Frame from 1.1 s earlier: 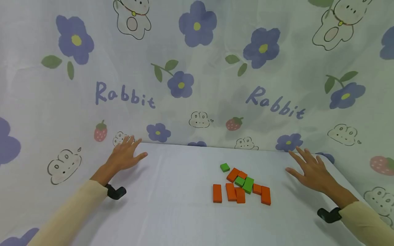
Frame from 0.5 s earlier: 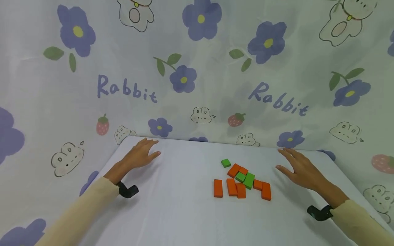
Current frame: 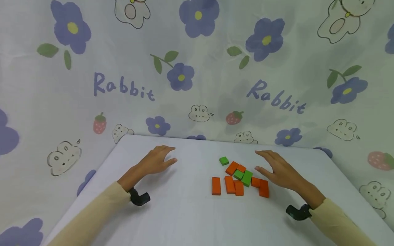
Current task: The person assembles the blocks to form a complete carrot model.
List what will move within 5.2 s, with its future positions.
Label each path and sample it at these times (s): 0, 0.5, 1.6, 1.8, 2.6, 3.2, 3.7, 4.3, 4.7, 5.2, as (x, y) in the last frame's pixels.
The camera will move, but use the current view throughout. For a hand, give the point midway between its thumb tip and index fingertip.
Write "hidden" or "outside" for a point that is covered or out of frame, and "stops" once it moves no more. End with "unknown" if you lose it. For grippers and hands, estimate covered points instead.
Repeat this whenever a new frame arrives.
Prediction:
orange rectangular block: (216, 186) (216, 186) (216, 186) (216, 186) (216, 190) (195, 174) stops
orange rectangular block: (230, 184) (230, 184) (230, 184) (230, 184) (230, 184) (230, 184) (228, 187) (226, 182) (216, 169) (203, 171)
left hand: (170, 156) (184, 159) (208, 176) (212, 182) (215, 193) (193, 177) stops
right hand: (254, 163) (240, 168) (226, 185) (226, 188) (227, 193) (226, 193) (226, 192) (223, 186) (212, 173) (199, 175)

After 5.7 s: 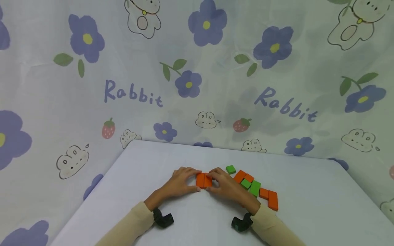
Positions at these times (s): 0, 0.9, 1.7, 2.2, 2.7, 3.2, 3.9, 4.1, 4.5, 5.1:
orange rectangular block: (273, 200) (273, 200) (273, 200) (273, 200) (273, 200) (273, 200) (273, 200) (273, 200) (274, 199) (252, 179)
right hand: (203, 184) (203, 185) (203, 184) (219, 179) (269, 192) (272, 203) (271, 203) (271, 203) (272, 202) (249, 182)

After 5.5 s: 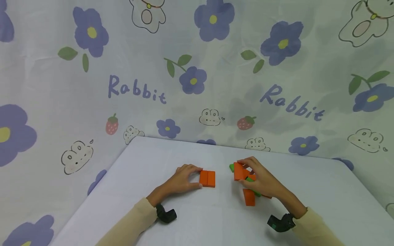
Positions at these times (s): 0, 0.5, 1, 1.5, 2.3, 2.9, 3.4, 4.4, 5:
orange rectangular block: (239, 172) (223, 174) (220, 178) stops
right hand: (235, 173) (221, 177) (217, 181) (215, 183) (217, 180) (250, 178) (270, 189) (268, 194) (267, 194)

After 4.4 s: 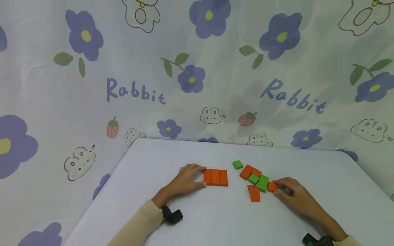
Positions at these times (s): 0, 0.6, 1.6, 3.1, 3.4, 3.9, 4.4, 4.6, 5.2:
small orange square block: (272, 187) (273, 187) (222, 189) (212, 188) stops
right hand: (272, 190) (271, 190) (220, 191) (210, 193) (210, 192) (227, 174) (261, 172) (257, 175) (257, 176)

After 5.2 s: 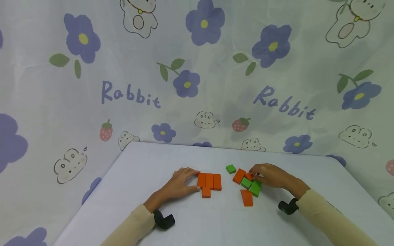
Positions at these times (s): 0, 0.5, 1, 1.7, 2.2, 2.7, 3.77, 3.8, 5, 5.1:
small orange square block: (250, 176) (249, 175) (249, 175) (239, 171) (219, 188) (214, 192) stops
right hand: (250, 180) (248, 178) (247, 178) (238, 175) (218, 191) (212, 196) (213, 190) (214, 189) (241, 178) (242, 178)

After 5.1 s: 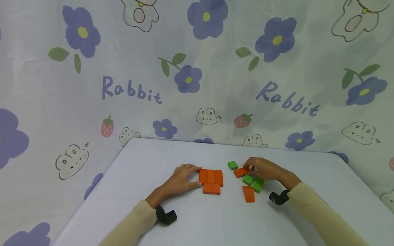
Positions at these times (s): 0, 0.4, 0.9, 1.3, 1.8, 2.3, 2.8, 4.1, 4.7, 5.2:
orange rectangular block: (241, 172) (243, 168) (236, 170) (220, 187) (216, 189) (214, 194) (213, 196) stops
right hand: (243, 174) (246, 171) (239, 175) (223, 191) (218, 195) (216, 198) (214, 199) (214, 202) (223, 192) (248, 195)

